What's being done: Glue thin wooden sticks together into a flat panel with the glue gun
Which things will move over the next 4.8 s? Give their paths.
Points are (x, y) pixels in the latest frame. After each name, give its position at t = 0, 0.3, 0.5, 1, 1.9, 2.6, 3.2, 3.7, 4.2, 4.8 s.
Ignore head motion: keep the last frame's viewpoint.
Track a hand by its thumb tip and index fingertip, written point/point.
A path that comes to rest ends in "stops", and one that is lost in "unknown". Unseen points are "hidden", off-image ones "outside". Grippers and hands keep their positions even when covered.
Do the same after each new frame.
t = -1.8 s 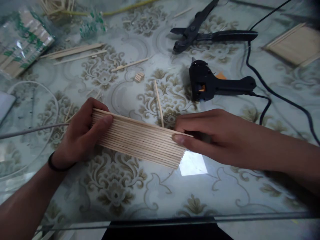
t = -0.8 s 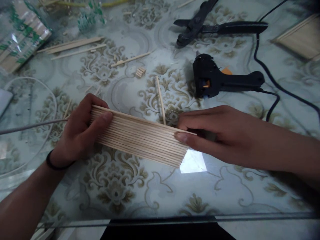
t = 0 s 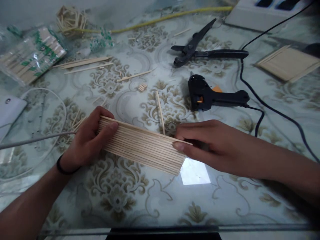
left hand: (115, 123)/(112, 125) (115, 123)/(112, 125) (115, 123)/(112, 126) (116, 123)/(113, 125) (116, 124)/(112, 124) (116, 123)/(112, 124) (121, 125)/(112, 123) (122, 124)/(112, 123) (122, 127)/(113, 124) (116, 123)/(112, 126)

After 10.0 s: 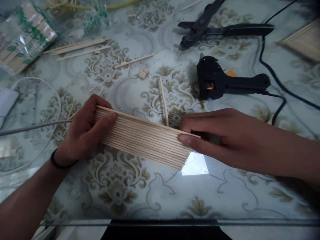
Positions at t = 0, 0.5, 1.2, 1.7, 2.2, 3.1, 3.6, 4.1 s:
left hand: (114, 113)/(110, 115) (115, 113)/(109, 115) (118, 119)/(111, 116) (118, 117)/(111, 116) (120, 119)/(111, 115) (120, 118)/(111, 115) (120, 118)/(110, 114) (116, 116)/(110, 114)
right hand: (178, 144)/(198, 147) (177, 139)/(200, 146) (180, 138)/(201, 146) (181, 138)/(200, 146) (180, 138)/(198, 145) (182, 140)/(199, 143) (183, 140)/(195, 141) (185, 141)/(195, 140)

